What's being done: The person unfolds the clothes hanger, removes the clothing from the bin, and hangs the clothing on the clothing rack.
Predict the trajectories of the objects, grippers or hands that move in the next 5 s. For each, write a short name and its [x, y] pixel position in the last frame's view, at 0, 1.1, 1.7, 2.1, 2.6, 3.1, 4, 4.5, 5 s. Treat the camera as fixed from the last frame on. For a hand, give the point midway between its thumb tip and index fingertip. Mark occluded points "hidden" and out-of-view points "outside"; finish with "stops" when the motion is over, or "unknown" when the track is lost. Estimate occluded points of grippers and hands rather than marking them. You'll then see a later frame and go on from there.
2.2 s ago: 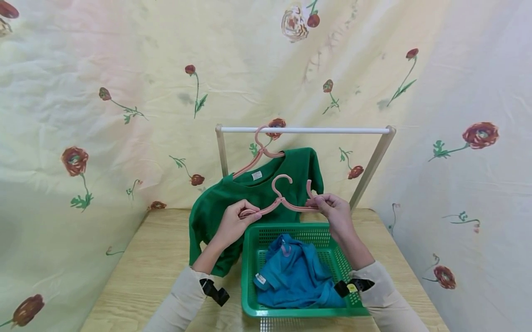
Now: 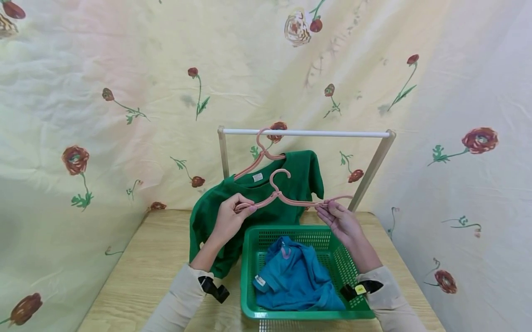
pink folding hanger: [278, 193] [280, 194] [280, 195] [278, 193] [280, 193] [283, 195] [291, 189] [298, 183] [301, 179]
left hand: [263, 206] [269, 212] [269, 215] [269, 213] [268, 214] [270, 215] [260, 201] [255, 197] [257, 196]
right hand: [336, 202] [340, 203] [345, 199] [346, 196] [348, 197] [351, 200] [359, 196] [367, 195] [369, 194]

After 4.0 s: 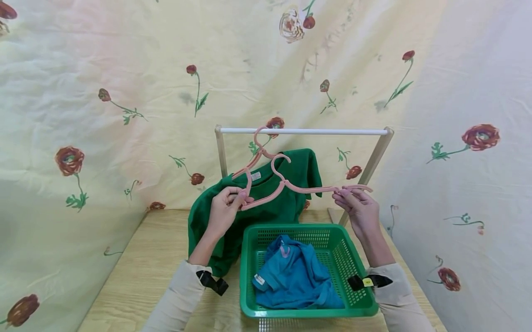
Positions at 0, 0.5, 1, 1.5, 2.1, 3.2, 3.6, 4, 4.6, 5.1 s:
pink folding hanger: [284, 182] [291, 176] [294, 172] [300, 164] [298, 163] [300, 168] [296, 167] [302, 173] [311, 182] [312, 186]
left hand: [255, 193] [250, 189] [252, 188] [250, 179] [249, 179] [250, 183] [247, 182] [254, 186] [263, 191] [266, 195]
right hand: [351, 190] [359, 188] [361, 187] [356, 190] [355, 189] [357, 194] [365, 195] [355, 179] [319, 178] [320, 184]

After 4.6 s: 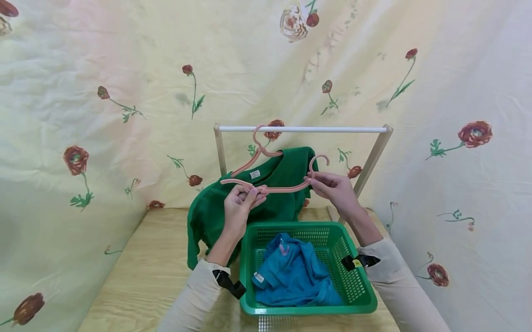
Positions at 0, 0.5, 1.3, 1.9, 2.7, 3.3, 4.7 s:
pink folding hanger: [310, 180] [312, 184] [320, 186] [321, 194] [319, 195] [324, 200] [329, 202]
blue printed shirt: [293, 274] [293, 274] [293, 274] [293, 274] [293, 274] [298, 283] [302, 284]
left hand: [263, 189] [266, 192] [280, 225] [283, 266] [283, 275] [282, 280] [308, 288]
right hand: [318, 176] [319, 182] [326, 184] [327, 192] [326, 193] [330, 199] [335, 201]

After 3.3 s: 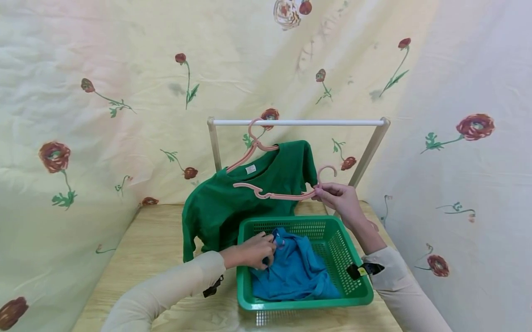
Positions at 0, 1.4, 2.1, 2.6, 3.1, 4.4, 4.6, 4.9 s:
pink folding hanger: [318, 189] [323, 191] [333, 187] stops
blue printed shirt: [293, 268] [296, 270] [294, 252] [288, 270] [288, 270] [294, 266] stops
left hand: [277, 268] [302, 273] [300, 204] [290, 219] [288, 259] [296, 282] stops
right hand: [324, 188] [328, 189] [338, 186] stops

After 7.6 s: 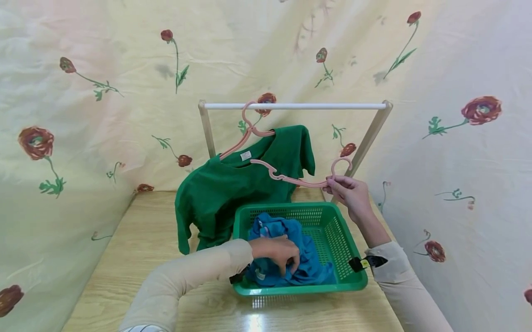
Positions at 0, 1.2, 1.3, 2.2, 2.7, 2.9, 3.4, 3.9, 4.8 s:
pink folding hanger: [330, 181] [339, 179] [338, 180] [342, 177] [343, 180] [341, 184] [344, 184] [345, 183] [349, 179]
blue printed shirt: [299, 255] [288, 217] [280, 224] [269, 244] [270, 245] [270, 245] [270, 245] [270, 246] [274, 253]
left hand: [297, 276] [299, 127] [293, 140] [264, 165] [265, 170] [265, 169] [264, 170] [266, 171] [286, 179]
right hand: [336, 179] [344, 178] [343, 178] [349, 174] [351, 179] [348, 183] [351, 183] [353, 181] [355, 176]

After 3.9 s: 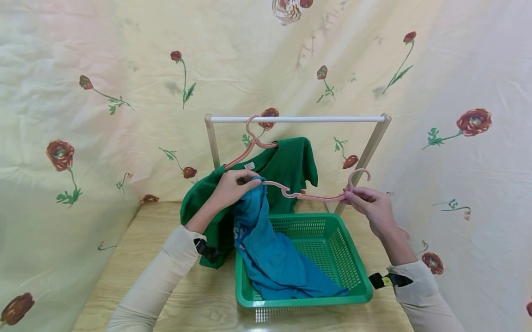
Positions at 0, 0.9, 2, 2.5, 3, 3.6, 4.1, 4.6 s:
pink folding hanger: [347, 193] [349, 189] [334, 191] [342, 190] [324, 192] [318, 194] [313, 188] [303, 178]
left hand: [269, 180] [288, 188] [302, 193] [294, 185] [313, 192] [318, 199] [316, 194] [305, 186]
right hand: [354, 191] [356, 186] [341, 187] [348, 187] [332, 189] [326, 190] [322, 186] [325, 185]

